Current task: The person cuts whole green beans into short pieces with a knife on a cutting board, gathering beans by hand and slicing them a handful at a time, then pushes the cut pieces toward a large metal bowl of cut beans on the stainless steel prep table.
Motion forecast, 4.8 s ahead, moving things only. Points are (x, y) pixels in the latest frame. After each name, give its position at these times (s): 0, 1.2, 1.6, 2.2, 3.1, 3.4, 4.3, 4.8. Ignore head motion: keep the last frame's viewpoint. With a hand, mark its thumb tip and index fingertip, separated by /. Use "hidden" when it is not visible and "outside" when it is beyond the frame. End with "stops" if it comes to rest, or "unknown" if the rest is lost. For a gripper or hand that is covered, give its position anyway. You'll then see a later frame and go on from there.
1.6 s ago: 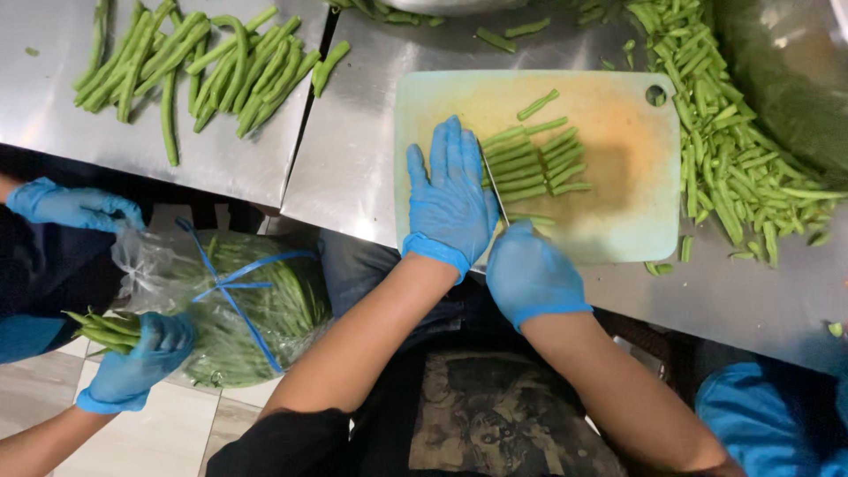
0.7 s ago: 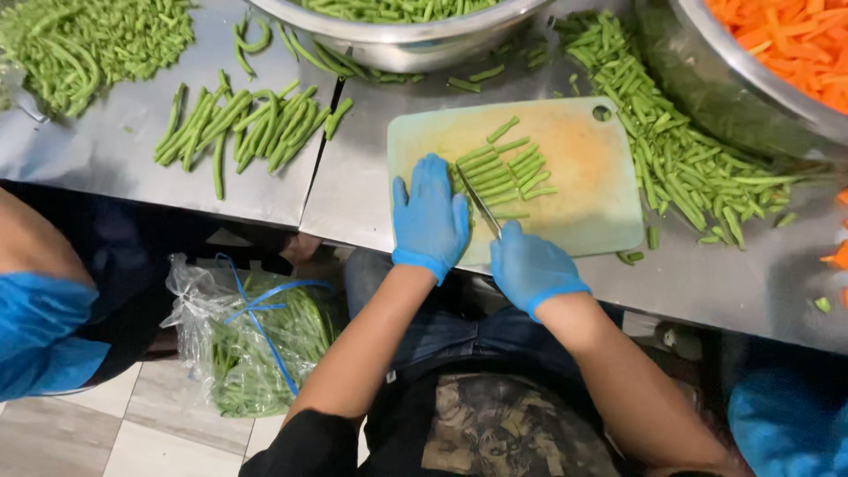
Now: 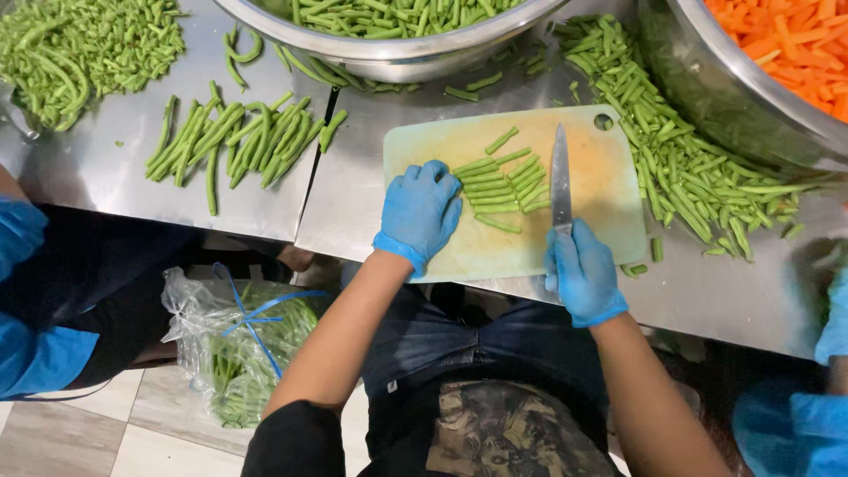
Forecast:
steel kitchen knife: (562, 212) (566, 216) (572, 215) (577, 214) (613, 199) (618, 203) (652, 197) (639, 195)
bunch of cut green beans: (488, 188) (507, 187) (525, 179) (519, 174) (571, 76) hidden hidden hidden
left hand: (458, 206)/(454, 188) (489, 213)/(488, 192) unknown
right hand: (557, 236)/(550, 246) (563, 246)/(551, 247) (569, 242)/(555, 244) (573, 242)/(558, 239) (601, 228)/(584, 226) (609, 233)/(591, 231) (643, 217)/(627, 213) (628, 217)/(613, 217)

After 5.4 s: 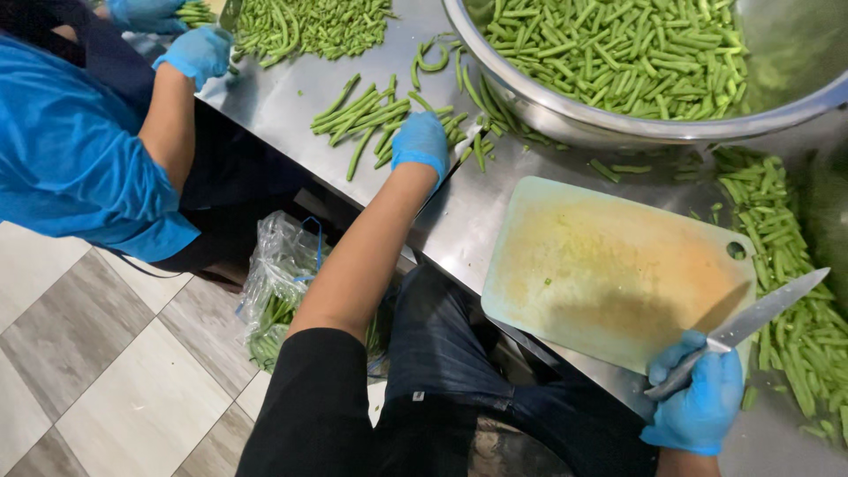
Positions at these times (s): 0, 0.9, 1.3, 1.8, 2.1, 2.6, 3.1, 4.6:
steel kitchen knife: (729, 335) (724, 333) (724, 338) (665, 318) (684, 319) (690, 327) (686, 320) (665, 310)
handful of green beans: (431, 130) (401, 111) (541, 244) (613, 289) (607, 285) (595, 277) (619, 270) (622, 265)
curved green bean: hidden hidden (620, 250) (641, 321) (621, 325) (613, 324) stops
left hand: (441, 137)/(435, 125) (424, 116)/(418, 105) (555, 243)/(574, 236) (620, 310)/(638, 302) (604, 292)/(622, 271) (592, 306)/(611, 246) (615, 286)/(618, 265) (616, 290)/(618, 263)
right hand: (709, 351)/(689, 346) (706, 352)/(684, 342) (678, 353)/(683, 341) (645, 334)/(658, 331) (655, 337)/(671, 325) (661, 348)/(669, 332) (661, 340)/(666, 327) (661, 321)/(670, 315)

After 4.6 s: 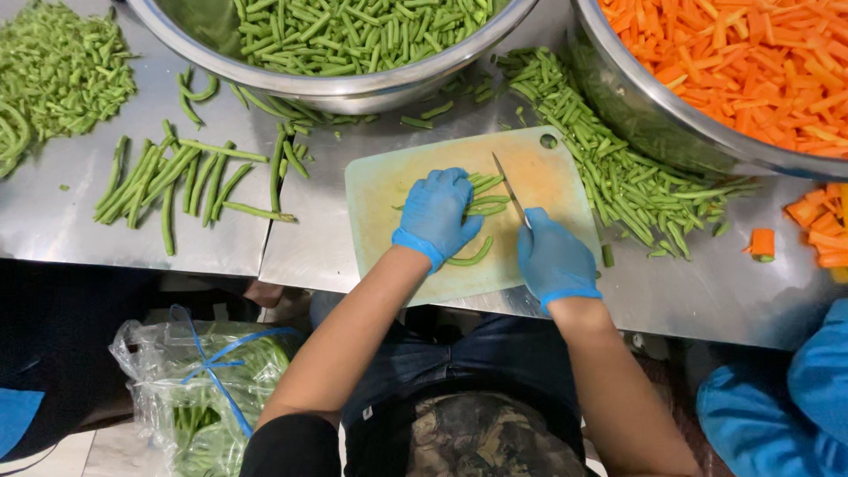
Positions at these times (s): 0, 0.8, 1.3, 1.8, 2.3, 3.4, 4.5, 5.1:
steel kitchen knife: (522, 216) (517, 220) (515, 222) (517, 207) (499, 227) (476, 217) (583, 241) (581, 246)
left hand: (478, 220)/(468, 196) (481, 229)/(487, 189) (466, 228)/(460, 183) (478, 222)/(473, 181) (465, 230)/(456, 202) (466, 229)/(460, 218) (473, 217)/(460, 203) (445, 229)/(429, 203)
right hand: (522, 227)/(528, 218) (520, 235)/(526, 220) (518, 242)/(525, 228) (517, 223)/(525, 210) (509, 251)/(514, 237) (495, 241)/(499, 239) (598, 254)/(579, 262) (586, 260)/(570, 267)

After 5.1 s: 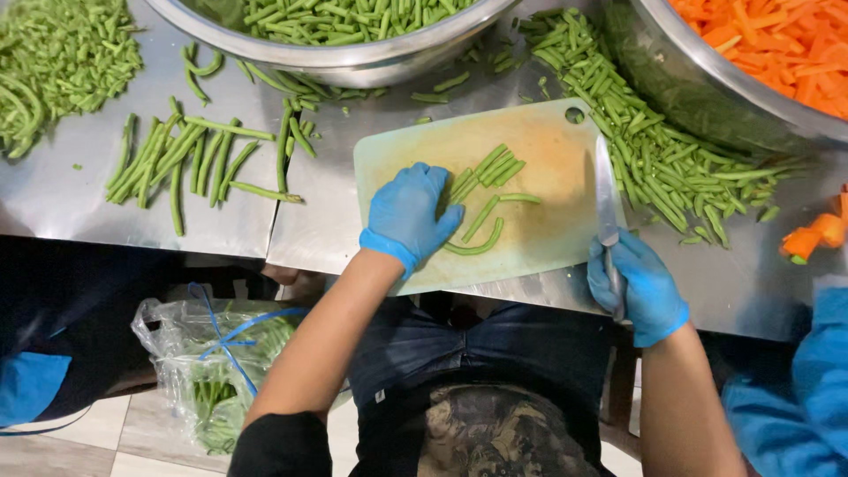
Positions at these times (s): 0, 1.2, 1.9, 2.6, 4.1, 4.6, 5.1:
steel kitchen knife: (608, 228) (572, 227) (491, 236) (486, 238) (588, 223) (616, 201) (613, 202)
handful of green beans: (474, 183) (478, 190) (476, 190) (484, 186) (484, 186) (491, 172) (504, 174)
curved green bean: (480, 248) (480, 248) (397, 192) (420, 178) (356, 131) hidden hidden
left hand: (461, 209)/(444, 182) (480, 228)/(465, 197) (437, 213)/(408, 195) (463, 229)/(413, 179) (383, 151)/(363, 148) (468, 199)/(467, 189) outside
right hand: (612, 243)/(594, 251) (569, 255)/(566, 256) (497, 258)/(506, 253) (495, 261)/(508, 257) (584, 245)/(597, 242) (606, 224)/(620, 212) (604, 225)/(619, 214)

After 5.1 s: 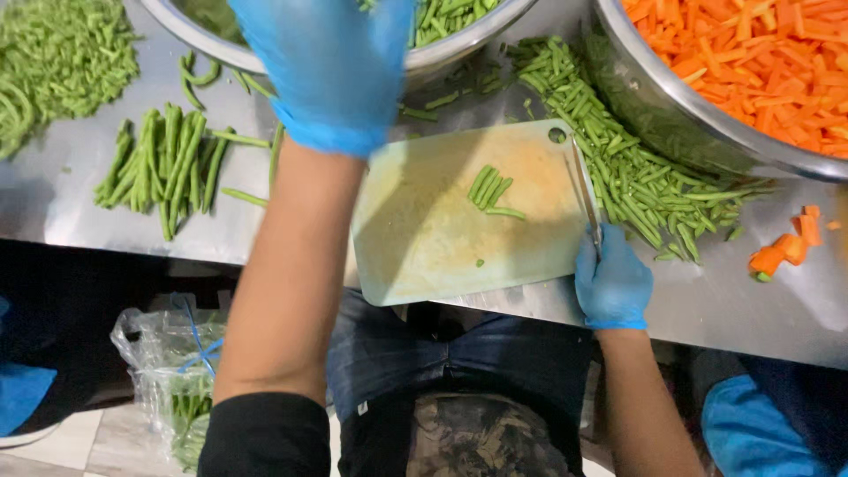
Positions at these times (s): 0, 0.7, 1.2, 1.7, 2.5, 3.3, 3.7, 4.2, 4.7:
steel kitchen knife: (594, 220) (587, 217) (587, 179) (582, 207) (523, 275) (559, 249) (472, 222) (471, 230) (518, 267)
handful of green beans: (490, 189) (498, 189) (517, 199) hidden hidden hidden hidden hidden hidden
curved green bean: hidden hidden hidden outside (422, 232) (427, 227) (407, 233) (409, 226) (414, 218)
left hand: (438, 14)/outside (497, 203)/(495, 192) (527, 203)/(522, 195) (403, 64)/(361, 56) (401, 249)/(394, 234) (425, 255)/(414, 235) (441, 257)/(433, 237) (453, 249)/(445, 238) (453, 253)/(446, 238)
right hand: (585, 242)/(599, 232) (585, 244)/(595, 229) (543, 185)/(552, 177) (575, 235)/(588, 218) (536, 293)/(542, 286) (558, 271)/(567, 255) (479, 241)/(489, 237) (477, 248)/(488, 243) (527, 280)/(536, 269)

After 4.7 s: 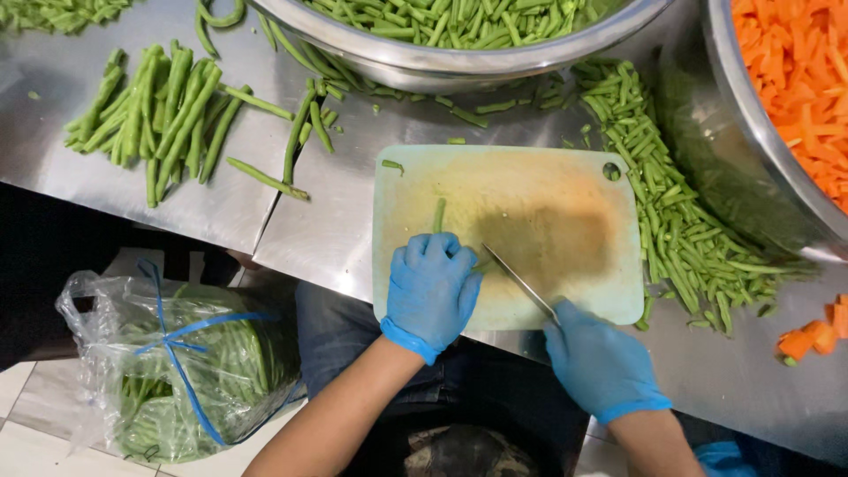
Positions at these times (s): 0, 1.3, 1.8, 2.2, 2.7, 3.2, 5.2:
steel kitchen knife: (542, 305) (577, 278) (501, 293) (513, 289) (495, 284) (512, 320) (607, 250)
curved green bean: (441, 232) (471, 267) (496, 263) (494, 260) (490, 260) (495, 253) hidden
handful of whole green beans: hidden hidden hidden hidden (183, 118) (183, 118) (186, 69)
left hand: (479, 279)/(474, 262) (458, 256)/(476, 244) (475, 279)/(468, 265) (470, 278)/(475, 262) (470, 278)/(471, 262) (461, 260)/(459, 249) (202, 76)/(186, 66)
right hand: (550, 321)/(561, 310) (574, 295)/(586, 294) (503, 320)/(517, 315) (516, 312)/(533, 318) (498, 307)/(511, 308) (517, 350)/(531, 342) (598, 273)/(604, 269)

